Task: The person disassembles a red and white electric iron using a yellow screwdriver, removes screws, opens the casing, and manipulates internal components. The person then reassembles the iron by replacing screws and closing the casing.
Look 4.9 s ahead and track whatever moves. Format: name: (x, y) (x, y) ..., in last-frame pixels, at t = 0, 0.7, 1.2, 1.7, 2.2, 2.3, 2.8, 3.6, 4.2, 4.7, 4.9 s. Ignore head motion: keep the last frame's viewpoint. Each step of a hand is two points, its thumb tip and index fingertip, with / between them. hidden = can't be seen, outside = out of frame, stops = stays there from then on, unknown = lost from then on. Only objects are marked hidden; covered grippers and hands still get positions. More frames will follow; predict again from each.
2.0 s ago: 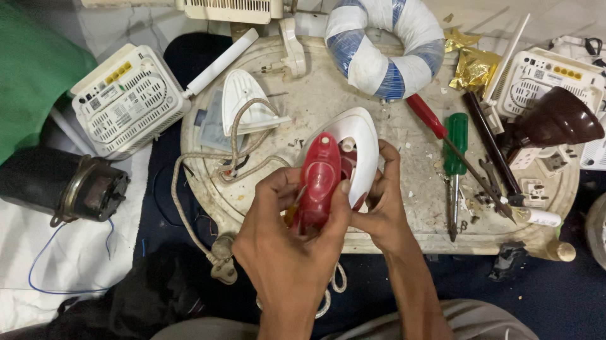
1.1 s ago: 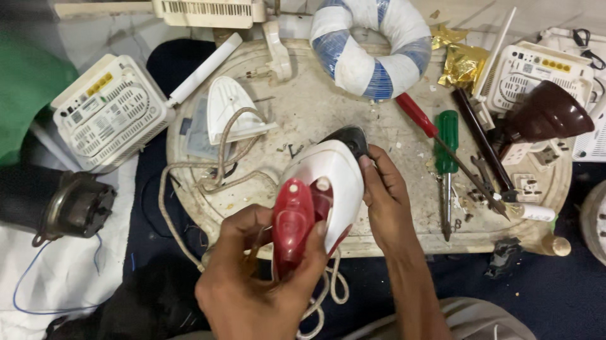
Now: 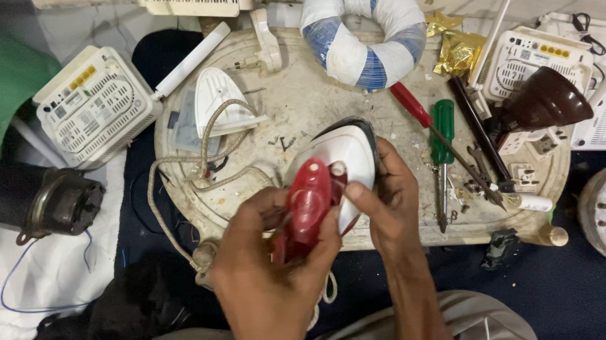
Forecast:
red and white electric iron: (322, 196) (331, 194) (334, 193) (337, 187) (334, 188) (335, 189) (339, 187) (352, 185) (344, 187) (354, 178) (362, 175)
yellow screwdriver: hidden (320, 209) (314, 210) (307, 224) (301, 239) (301, 237) (315, 218) (289, 213) (218, 215) (207, 210) (239, 208)
left hand: (333, 215)/(289, 197) (356, 187)/(318, 168) (358, 188)/(319, 171) (351, 196)/(311, 179) (355, 201)/(314, 184) (356, 200)/(317, 183) (361, 193)/(321, 180) (310, 178)/(314, 162) (191, 180)/(217, 147) (207, 185)/(208, 169) (263, 184)/(262, 172)
right hand: (353, 187)/(354, 142) (376, 158)/(361, 144) (377, 160)/(366, 142) (367, 163)/(373, 141) (361, 174)/(359, 138) (363, 172)/(358, 139) (384, 160)/(362, 142) (397, 148)/(383, 143) (405, 143)/(396, 149) (416, 147)/(397, 141) (426, 141)/(401, 139)

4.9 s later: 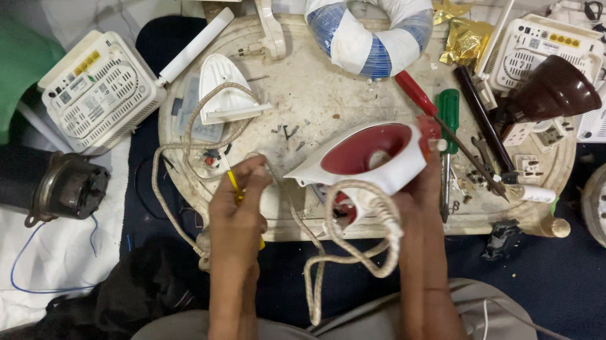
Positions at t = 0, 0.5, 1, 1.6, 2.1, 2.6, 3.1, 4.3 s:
red and white electric iron: (365, 165) (372, 168) (364, 150) (360, 151) (360, 152) (368, 144) (370, 149) (370, 152)
yellow screwdriver: (239, 196) (285, 202) (285, 198) (288, 198) (300, 201) (307, 201) (279, 186) (284, 199)
left hand: (263, 173)/(262, 161) (329, 192)/(310, 148) (328, 195)/(319, 189) (325, 198)/(317, 202) (332, 204)/(320, 209) (337, 204)/(338, 202) (303, 172)/(300, 141) (320, 211)/(310, 167)
right hand: (431, 130)/(405, 128) (416, 144)/(389, 140) (413, 137)/(383, 128) (421, 138)/(390, 123) (424, 138)/(387, 122) (444, 127)/(397, 109) (402, 142)/(387, 143) (406, 143)/(384, 125)

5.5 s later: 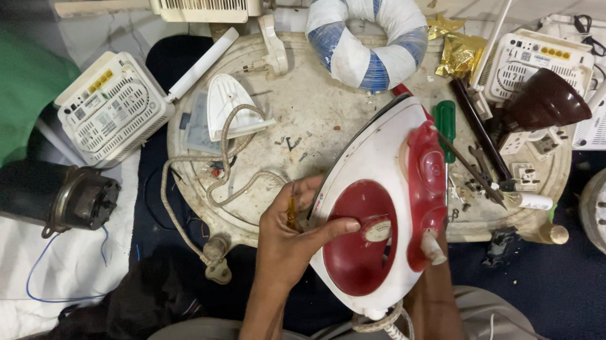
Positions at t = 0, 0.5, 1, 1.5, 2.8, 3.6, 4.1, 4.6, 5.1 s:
red and white electric iron: (379, 208) (371, 203) (361, 203) (362, 208) (387, 198) (414, 171) (388, 174) (380, 179) (380, 182)
yellow screwdriver: (292, 210) (292, 212) (292, 205) (295, 207) (323, 206) (278, 190) (283, 188) (282, 196) (282, 196)
left hand: (353, 221)/(328, 179) (348, 224)/(324, 172) (345, 212)/(325, 167) (338, 215)/(326, 168) (354, 199)/(339, 170) (278, 199)/(277, 179) (286, 195)/(276, 180) (274, 184)/(278, 168) (269, 186)/(274, 175)
right hand: (377, 216)/(392, 145) (371, 232)/(398, 139) (351, 224)/(381, 134) (355, 221)/(385, 140) (371, 170)/(422, 98) (386, 198)/(428, 132) (377, 188)/(421, 124) (375, 170)/(415, 105) (357, 185)/(405, 115)

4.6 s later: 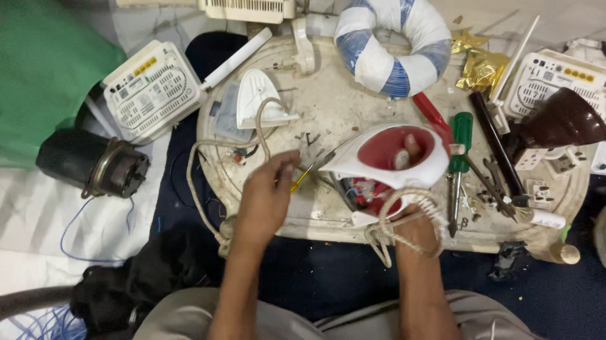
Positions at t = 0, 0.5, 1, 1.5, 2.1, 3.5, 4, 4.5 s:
red and white electric iron: (388, 168) (388, 170) (374, 172) (366, 172) (347, 185) (332, 196) (336, 202) (333, 209)
left hand: (290, 165)/(295, 152) (285, 168)/(290, 159) (304, 153)/(303, 126) (316, 156)/(318, 140) (330, 137)/(336, 122) (317, 123)/(317, 116) (328, 121)/(326, 121) (333, 129)/(332, 121)
right hand: (383, 157)/(425, 104) (366, 169)/(415, 112) (354, 181)/(410, 121) (336, 178)/(393, 107) (337, 183)/(380, 100) (317, 200)/(342, 129) (320, 205)/(351, 130) (318, 212)/(346, 135)

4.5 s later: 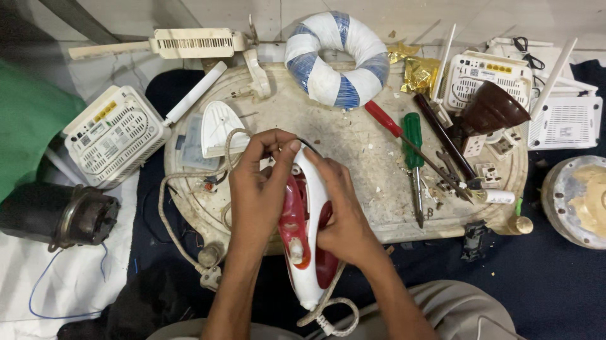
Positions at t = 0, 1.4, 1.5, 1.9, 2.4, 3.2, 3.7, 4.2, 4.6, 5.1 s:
red and white electric iron: (305, 222) (317, 210) (318, 211) (320, 209) stops
left hand: (294, 148)/(292, 141) (307, 143)/(303, 141) (307, 141)/(304, 139) (318, 144)/(315, 135) (319, 153)/(316, 144) (317, 158)/(314, 153) (321, 164)/(314, 156) (317, 166)/(306, 160) (314, 148)/(311, 144) (308, 152)/(306, 146)
right hand: (293, 228)/(307, 151) (325, 158)/(319, 138) (325, 157)/(319, 136) (328, 154)/(321, 134) (328, 154)/(323, 136) (325, 156)/(321, 137) (325, 156)/(321, 136) (325, 156)/(320, 136) (334, 152)/(326, 134) (323, 170)/(328, 133)

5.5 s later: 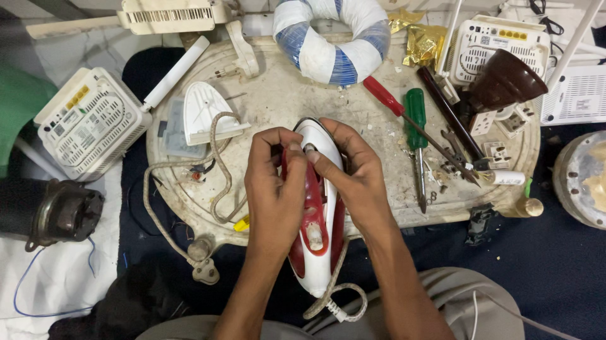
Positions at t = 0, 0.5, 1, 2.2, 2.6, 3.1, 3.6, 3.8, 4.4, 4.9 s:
red and white electric iron: (315, 206) (314, 205) (314, 203) (310, 211) (312, 217) (310, 210) (306, 212) (308, 208) stops
yellow screwdriver: (242, 223) (261, 208) (273, 198) (291, 135) (275, 176) (274, 137) (274, 139) (257, 133) (230, 134) (250, 135)
left hand: (300, 151)/(297, 141) (276, 134)/(290, 131) (259, 204)/(260, 195) (300, 149)/(291, 118) (302, 176)/(281, 152) (299, 155)/(265, 124) (298, 141)/(270, 123) (284, 141)/(251, 129) (259, 140)/(225, 128) (280, 146)/(244, 133)
right hand: (312, 157)/(317, 124) (328, 151)/(336, 121) (340, 147)/(335, 136) (317, 154)/(320, 148) (322, 162)/(320, 152) (320, 167)/(326, 152) (320, 176)/(317, 171) (317, 176)/(312, 170) (318, 174)/(305, 164) (322, 174)/(312, 162)

